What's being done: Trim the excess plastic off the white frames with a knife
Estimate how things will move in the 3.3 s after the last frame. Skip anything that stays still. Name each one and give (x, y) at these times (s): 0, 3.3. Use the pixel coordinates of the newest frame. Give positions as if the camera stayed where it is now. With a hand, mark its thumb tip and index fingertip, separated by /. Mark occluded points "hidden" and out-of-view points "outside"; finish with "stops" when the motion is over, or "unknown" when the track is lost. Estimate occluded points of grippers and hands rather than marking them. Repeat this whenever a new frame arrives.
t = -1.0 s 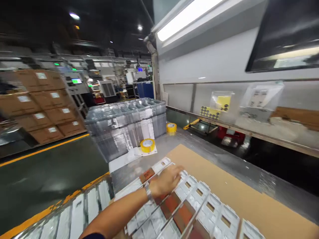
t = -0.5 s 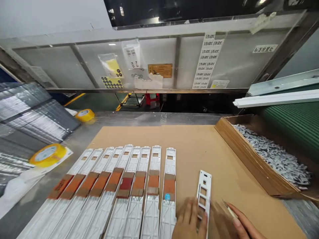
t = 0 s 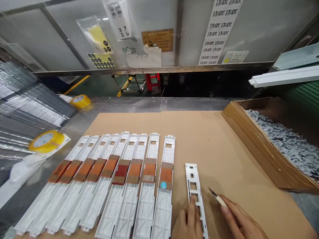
craft knife with pale handle: (219, 200) (210, 180)
left hand: (201, 221)/(197, 205) (198, 211)/(200, 205)
right hand: (223, 209)/(217, 197) (214, 182)/(209, 178)

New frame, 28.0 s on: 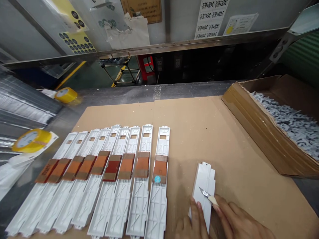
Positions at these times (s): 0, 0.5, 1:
craft knife with pale handle: hidden (213, 196) (202, 203)

